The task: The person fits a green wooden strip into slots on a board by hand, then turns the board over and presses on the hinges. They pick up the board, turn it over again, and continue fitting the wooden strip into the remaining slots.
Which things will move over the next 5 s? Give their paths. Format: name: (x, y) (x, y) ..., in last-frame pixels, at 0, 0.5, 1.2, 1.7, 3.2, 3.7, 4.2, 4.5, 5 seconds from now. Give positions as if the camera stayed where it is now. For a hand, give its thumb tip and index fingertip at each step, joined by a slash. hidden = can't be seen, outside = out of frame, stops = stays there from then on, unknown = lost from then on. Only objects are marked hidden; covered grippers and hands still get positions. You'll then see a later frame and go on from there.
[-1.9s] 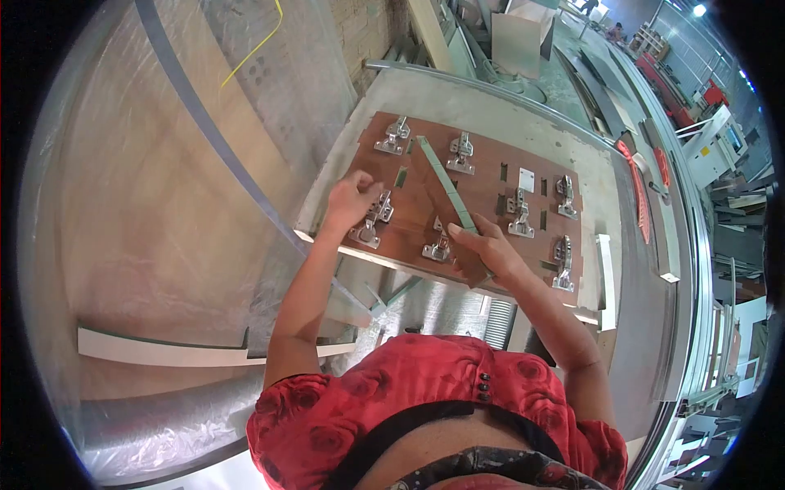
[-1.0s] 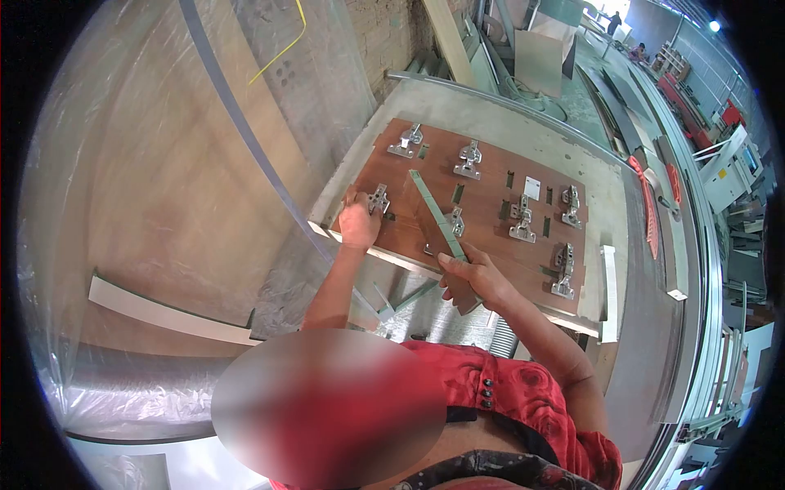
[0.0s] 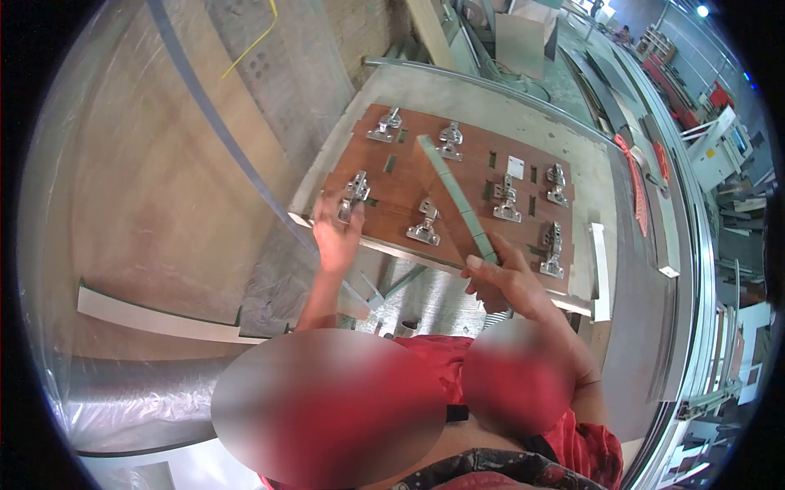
brown wooden strip with green edge: (460, 218) (498, 254) (508, 270) (504, 276) (547, 196) (507, 172) (560, 226) (553, 253) (538, 256)
left hand: (361, 209)/(348, 194) (437, 228)/(426, 210) (452, 228)/(443, 220) (448, 168)/(435, 154) (437, 176)/(437, 155) (438, 174)/(443, 157) stops
right hand: (469, 259)/(468, 238) (496, 284)/(493, 277) (512, 310)/(509, 293) (509, 317)/(509, 299) (549, 210)/(541, 215) (505, 165)/(501, 180) (562, 243)/(554, 239) (553, 271)/(547, 267) (539, 303)/(539, 283)

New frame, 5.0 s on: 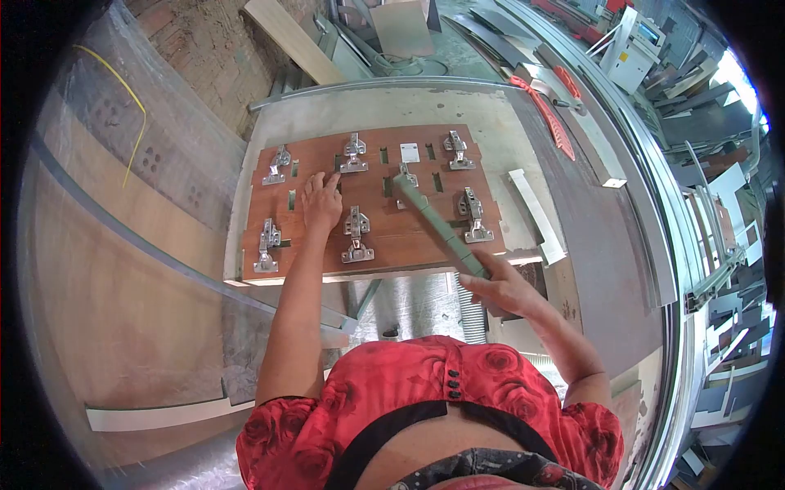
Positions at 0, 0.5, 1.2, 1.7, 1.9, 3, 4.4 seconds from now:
brown wooden strip with green edge: (444, 233) (417, 236) (426, 159) (460, 165) (458, 162) (509, 198) (511, 217)
right hand: (460, 278)/(460, 257) (430, 278)/(435, 263) (430, 165)/(431, 173) (460, 164)/(459, 174) (451, 160)/(457, 170) (514, 212)/(514, 212) (510, 247)/(513, 243)

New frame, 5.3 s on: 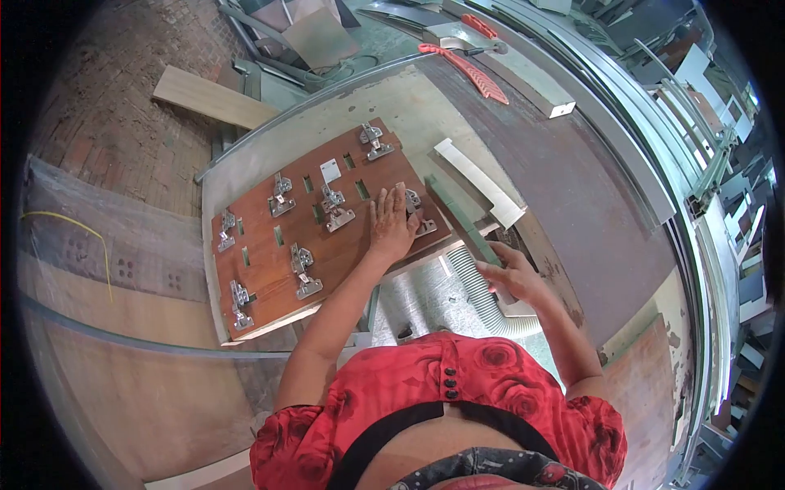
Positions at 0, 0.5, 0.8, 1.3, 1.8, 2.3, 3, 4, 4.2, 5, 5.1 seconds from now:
brown wooden strip with green edge: (466, 228) (453, 209) (395, 225) (394, 231) (363, 197) (344, 230) (343, 259) (298, 292) (298, 308) (289, 304) (297, 292)
left hand: (418, 214)/(400, 184) (391, 221)/(364, 191) (346, 215)/(320, 195) (352, 206)/(327, 184) (365, 253)/(336, 227) (328, 261)/(293, 241) (273, 282)/(257, 270) (261, 286)/(252, 278) stops
right hand: (475, 267)/(477, 251) (467, 257)/(469, 232) (413, 265)/(414, 247) (404, 264)/(408, 252) (368, 205)/(374, 208) (364, 257)/(371, 241) (358, 278)/(365, 268) (305, 283)/(316, 294) (298, 304)/(312, 311) (291, 327)/(308, 308) (296, 307)/(312, 290)

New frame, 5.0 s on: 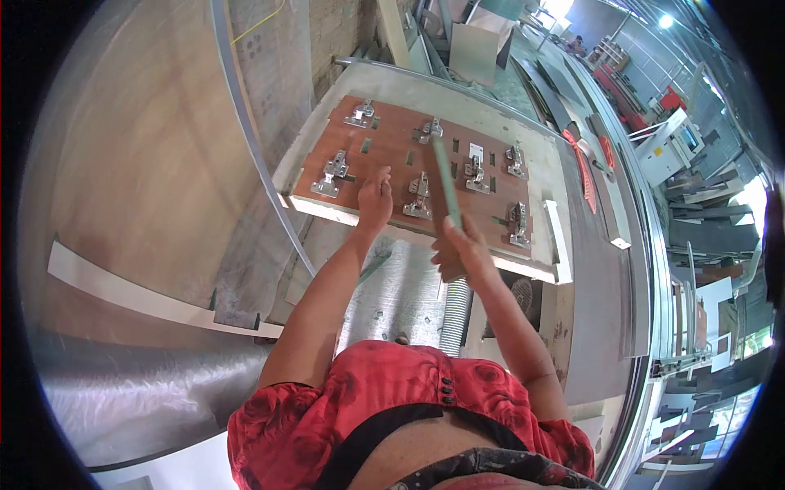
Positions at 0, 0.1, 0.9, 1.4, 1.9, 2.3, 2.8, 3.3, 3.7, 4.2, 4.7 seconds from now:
brown wooden strip with green edge: (445, 206) (461, 203) (472, 252) (513, 261) (514, 253) (551, 242) (547, 270) (542, 296) (524, 255) (511, 229) (513, 193)
right hand: (446, 221)/(443, 221) (465, 211)/(460, 212) (469, 293)/(474, 273) (502, 289)/(508, 276) (509, 264)/(511, 263) (548, 256)/(546, 255) (547, 287)/(546, 283) (539, 316)/(539, 310) (519, 284)/(522, 271) (508, 245)/(505, 245) (509, 208)/(511, 206)

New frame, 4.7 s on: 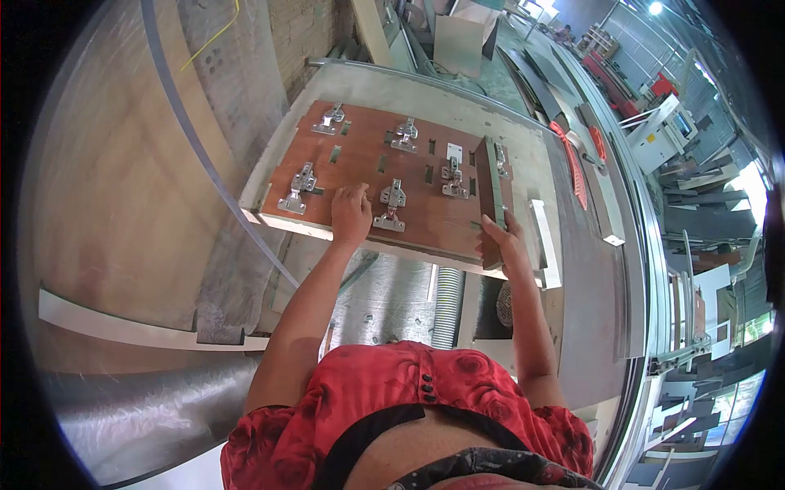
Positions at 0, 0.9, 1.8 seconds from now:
brown wooden strip with green edge: (491, 200) (432, 194) (428, 213)
right hand: (485, 217)/(489, 214) (424, 209)/(429, 206) (423, 247)/(431, 232)

